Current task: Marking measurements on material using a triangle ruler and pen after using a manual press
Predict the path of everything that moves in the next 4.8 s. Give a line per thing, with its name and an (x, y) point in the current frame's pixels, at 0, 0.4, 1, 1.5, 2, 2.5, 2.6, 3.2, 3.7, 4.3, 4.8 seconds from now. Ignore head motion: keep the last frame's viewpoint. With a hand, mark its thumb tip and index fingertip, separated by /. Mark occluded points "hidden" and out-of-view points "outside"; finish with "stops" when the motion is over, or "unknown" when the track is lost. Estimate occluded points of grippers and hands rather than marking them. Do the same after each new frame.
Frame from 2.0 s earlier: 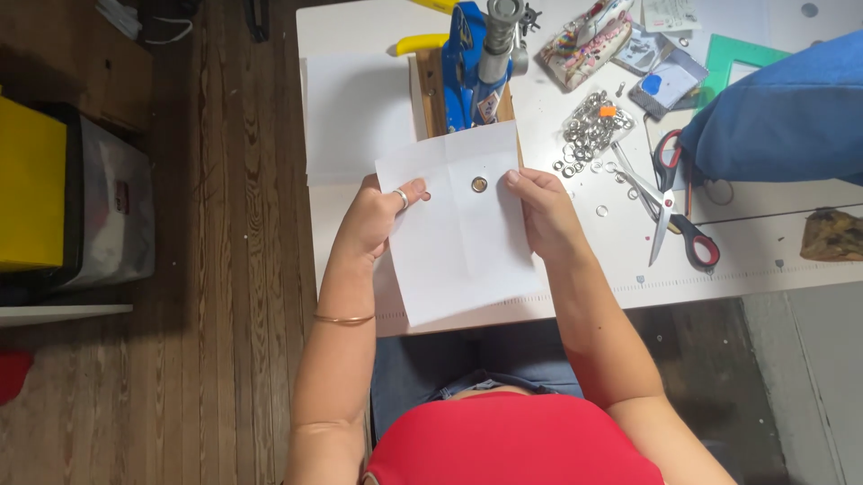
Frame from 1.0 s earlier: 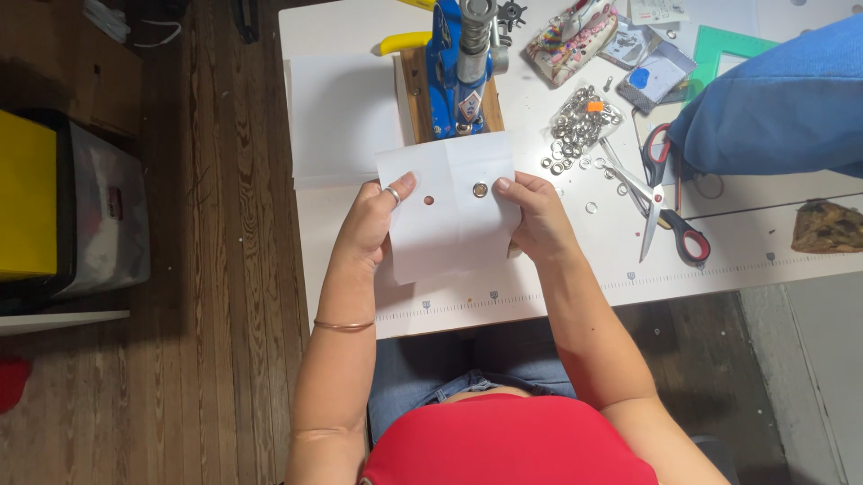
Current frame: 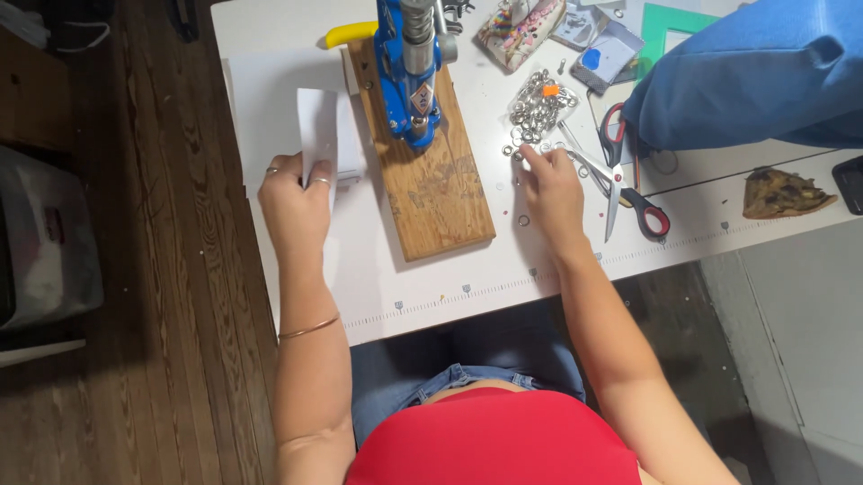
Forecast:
white fabric sheet with punched holes: (318, 145) (313, 147) (325, 145) (346, 150) (334, 160) (326, 173) (325, 177) (324, 189) stops
silver metal eyelet: hidden (519, 136) (429, 117) (422, 120) (416, 124) (417, 143) (417, 147) (419, 173) (421, 164) hidden hidden
left hand: (320, 166)/(312, 159) (322, 166)/(309, 162) (330, 172)/(318, 167) (353, 178)/(342, 171) (346, 178)/(331, 174) (334, 184)/(279, 159) (333, 183)/(275, 156) (427, 185)/(420, 165) (427, 170)/(418, 154) (422, 123)/(407, 116) (424, 123)/(413, 108)
right hand: (525, 174)/(522, 150) (518, 139)/(515, 137) (423, 99)/(427, 102) (415, 101)/(416, 107) (437, 121)/(429, 119) (371, 186)/(362, 167) (368, 179)/(366, 173) (414, 178)/(421, 175) (424, 172)/(438, 128) (418, 145)/(440, 83) (399, 150)/(420, 94)

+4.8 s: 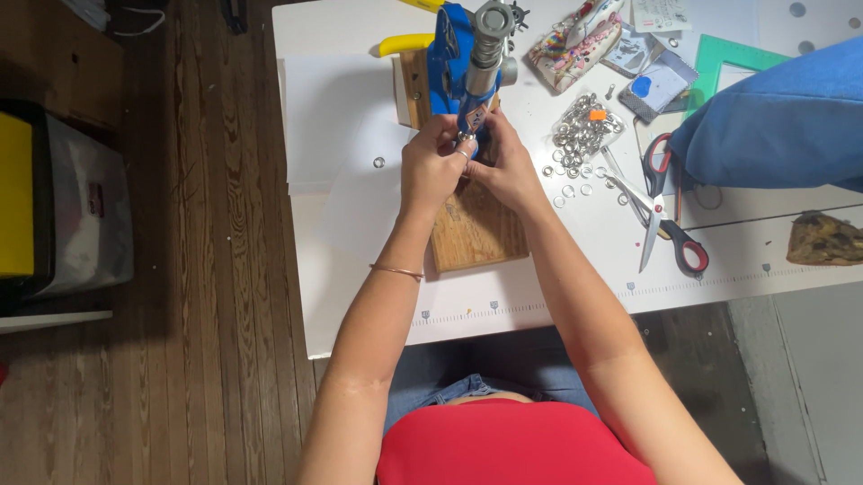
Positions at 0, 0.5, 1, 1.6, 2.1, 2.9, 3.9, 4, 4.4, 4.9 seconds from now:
white fabric sheet with punched holes: (374, 193) (374, 193) (387, 215) (391, 223) (415, 251) (461, 266) (460, 254) (451, 266) (465, 244) (467, 242)
left hand: (474, 140)/(465, 125) (463, 164)/(451, 135) (361, 219)/(325, 193) (358, 226)/(358, 207) (376, 260)/(366, 281) (408, 246)/(401, 280) (420, 247)/(426, 249) (427, 237)/(422, 256) (445, 231)/(440, 257) (422, 222)/(420, 231)
right hand: (445, 164)/(472, 110) (443, 181)/(474, 124) (440, 183)/(472, 127) (475, 201)/(480, 192) (468, 235)/(482, 185) (507, 226)/(532, 251) (510, 213)/(507, 217) (514, 205)/(502, 215) (528, 202)/(515, 215) (513, 225)/(512, 221)

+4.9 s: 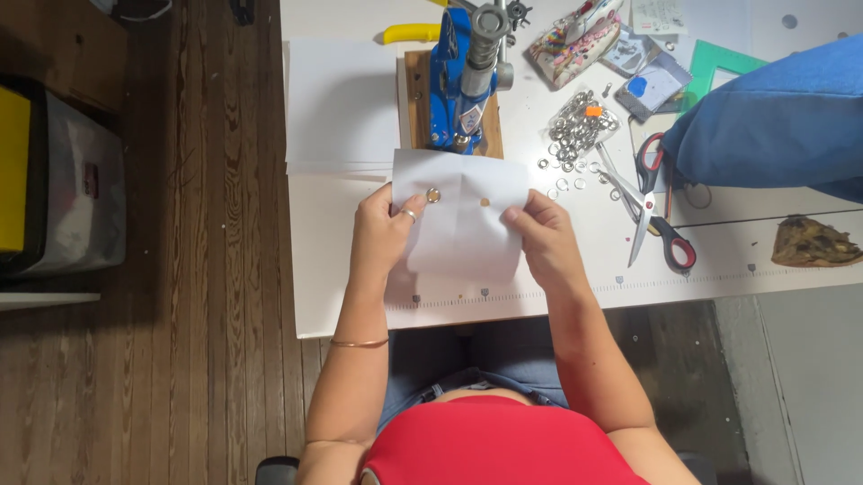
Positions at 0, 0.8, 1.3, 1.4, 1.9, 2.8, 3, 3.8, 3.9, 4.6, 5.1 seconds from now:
white fabric sheet with punched holes: (458, 220) (435, 234) (435, 233) (438, 231) (429, 211) (407, 209) (415, 220) (460, 220) (471, 216) (467, 181) (486, 170)
left hand: (416, 201)/(413, 211) (392, 204)/(387, 226) (413, 207)/(397, 222) (413, 208)/(398, 223) (401, 194)/(394, 208) (380, 200)/(376, 218) (409, 215)/(407, 223) (428, 218)/(424, 196) (435, 201)/(433, 178) (422, 172)/(425, 142) (437, 162)/(444, 127)
right hand: (505, 208)/(504, 204) (482, 205)/(493, 183) (482, 203)/(493, 185) (484, 202)/(495, 184) (476, 198)/(487, 164) (482, 202)/(493, 169) (475, 232)/(459, 184) (497, 208)/(505, 172) (505, 196)/(532, 148) (503, 175)/(503, 124) (522, 159)/(524, 106)

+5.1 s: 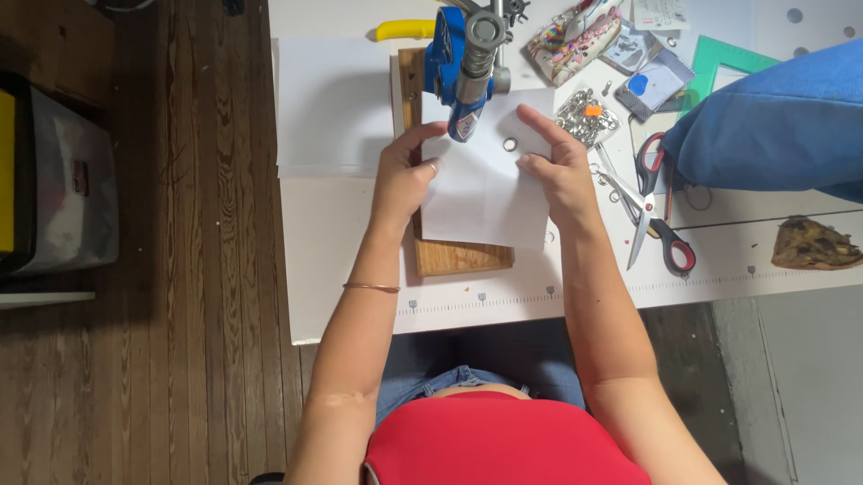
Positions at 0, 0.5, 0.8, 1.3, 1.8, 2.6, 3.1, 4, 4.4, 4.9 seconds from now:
white fabric sheet with punched holes: (485, 172) (486, 178) (506, 178) (620, 202) (589, 211) (591, 207) (574, 210) (497, 183) (493, 168) (482, 165)
silver metal eyelet: hidden hidden hidden (482, 164) (478, 195) hidden hidden hidden hidden hidden
left hand: (435, 164)/(442, 128) (410, 156)/(409, 129) (410, 146)/(421, 127) (460, 165)/(462, 160) (481, 196)/(479, 192) (461, 166)/(442, 165) (471, 147)/(445, 126) (453, 170)/(434, 128) (455, 151)/(448, 122) (459, 152)/(458, 131)
right hand: (522, 162)/(524, 106) (530, 168)/(535, 124) (548, 172)/(564, 120) (649, 221)/(687, 179) (624, 222)/(650, 171) (626, 212)/(656, 157) (606, 214)/(627, 160) (529, 172)/(525, 115) (523, 154)/(521, 98) (585, 179)/(587, 150)

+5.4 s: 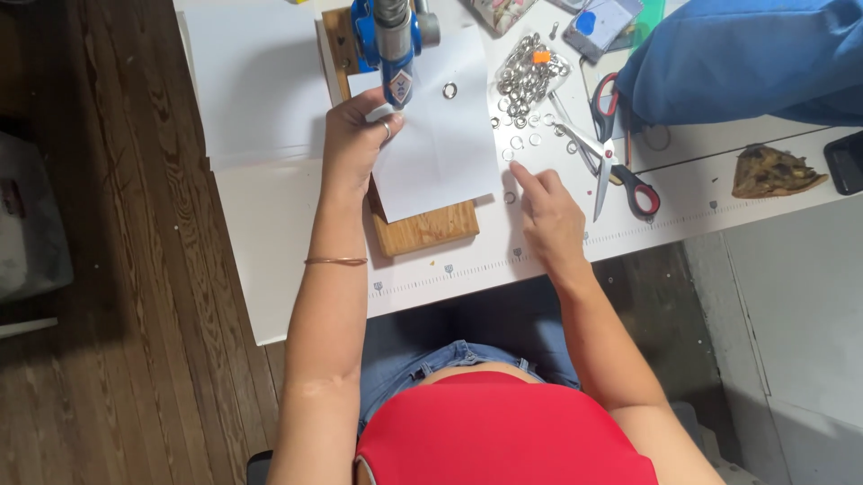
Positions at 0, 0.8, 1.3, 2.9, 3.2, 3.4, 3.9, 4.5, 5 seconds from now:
white fabric sheet with punched holes: (431, 135) (429, 130) (407, 157) (416, 137) (421, 133) (422, 135) (426, 137) (438, 118) (437, 124)
thin silver washer ring: (508, 155) (509, 253) (402, 116) hidden hidden hidden hidden hidden hidden
metal lever of the blue hand press: hidden hidden outside hidden hidden hidden outside (410, 12) (455, 39)
right hand: (532, 198)/(515, 166) (513, 250)/(511, 254) (398, 105)/(405, 105) unknown

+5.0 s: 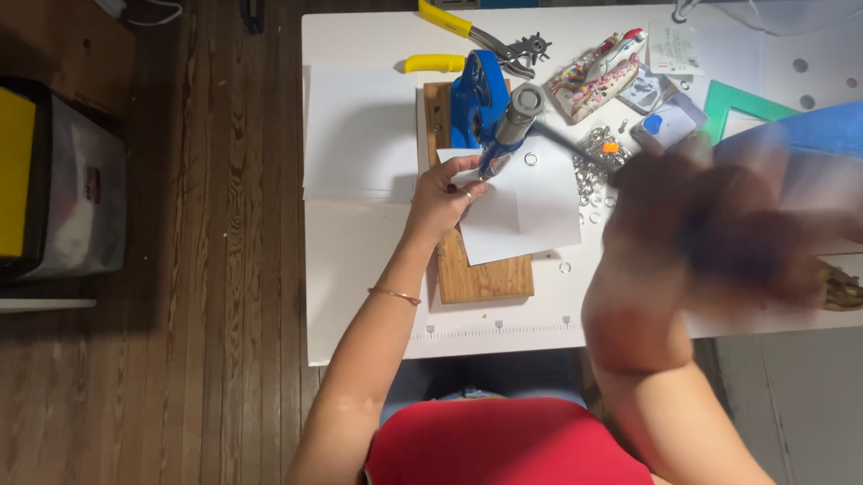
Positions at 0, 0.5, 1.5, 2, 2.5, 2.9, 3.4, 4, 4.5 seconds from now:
white fabric sheet with punched holes: (514, 197) (512, 197) (523, 250) (525, 239) (512, 247) (500, 253) (488, 280) (478, 270) (478, 273)
silver metal eyelet: hidden hidden (495, 243) (491, 244) (491, 248) (477, 253) (456, 306) (446, 310) (448, 314)
metal lever of the blue hand press: (577, 151) (528, 42) hidden hidden hidden hidden hidden hidden hidden
left hand: (484, 186)/(487, 166) (479, 189)/(479, 166) (490, 260)/(476, 266) (440, 224)/(470, 231) (477, 251)/(481, 223) (460, 259)/(463, 221) (453, 284)/(456, 268) (410, 239)/(424, 223) (433, 269)/(430, 263)
right hand: (762, 223)/(776, 238) outside (596, 245)/(581, 263) (572, 243)/(576, 267) (580, 238)/(567, 212) (536, 278)/(546, 219) (519, 285)/(540, 217) (513, 264)/(520, 212) (514, 264)/(522, 223)

